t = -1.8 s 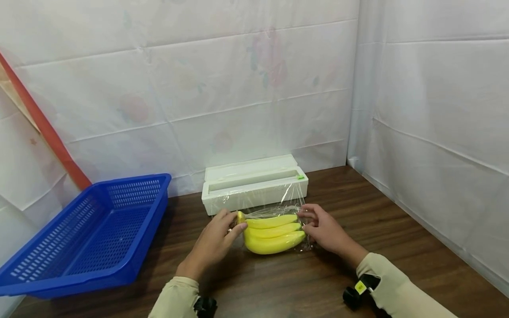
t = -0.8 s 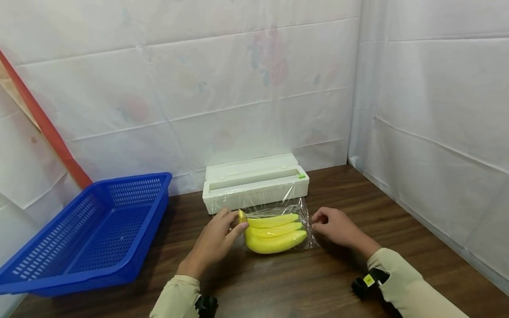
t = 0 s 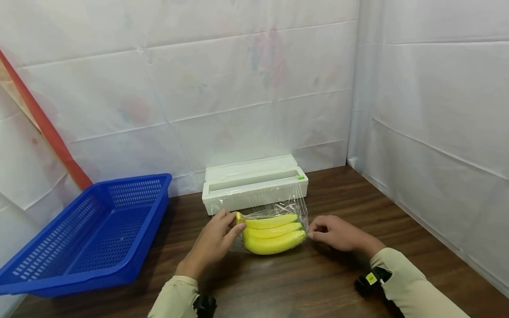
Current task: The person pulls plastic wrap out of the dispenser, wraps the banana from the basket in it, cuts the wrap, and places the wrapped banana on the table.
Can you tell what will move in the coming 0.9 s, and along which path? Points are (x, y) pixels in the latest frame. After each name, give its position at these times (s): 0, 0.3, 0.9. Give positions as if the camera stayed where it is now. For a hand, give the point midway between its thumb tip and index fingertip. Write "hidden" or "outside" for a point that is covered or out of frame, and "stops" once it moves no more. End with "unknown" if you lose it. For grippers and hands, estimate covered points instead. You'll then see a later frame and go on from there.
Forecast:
right hand: (304, 238) (301, 230) (297, 225)

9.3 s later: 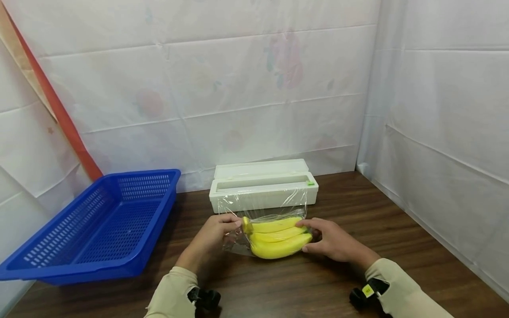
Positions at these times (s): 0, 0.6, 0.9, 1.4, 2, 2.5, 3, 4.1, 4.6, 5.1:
left hand: (236, 225) (236, 223) (234, 222) (238, 226) (238, 226) (237, 229) (236, 230) (242, 222) (244, 218) unknown
right hand: (293, 238) (293, 238) (293, 238) (293, 238) (294, 238) (293, 237) (294, 225) (301, 207) (299, 206) unknown

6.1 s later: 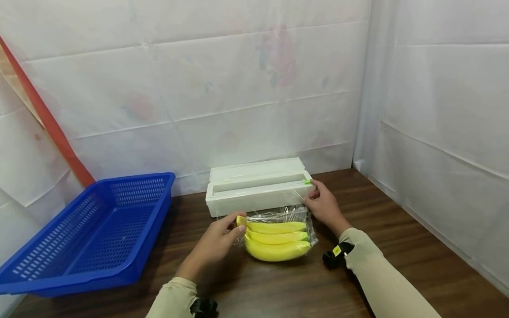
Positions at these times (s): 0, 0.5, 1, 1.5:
left hand: (239, 221) (239, 219) (220, 208) unknown

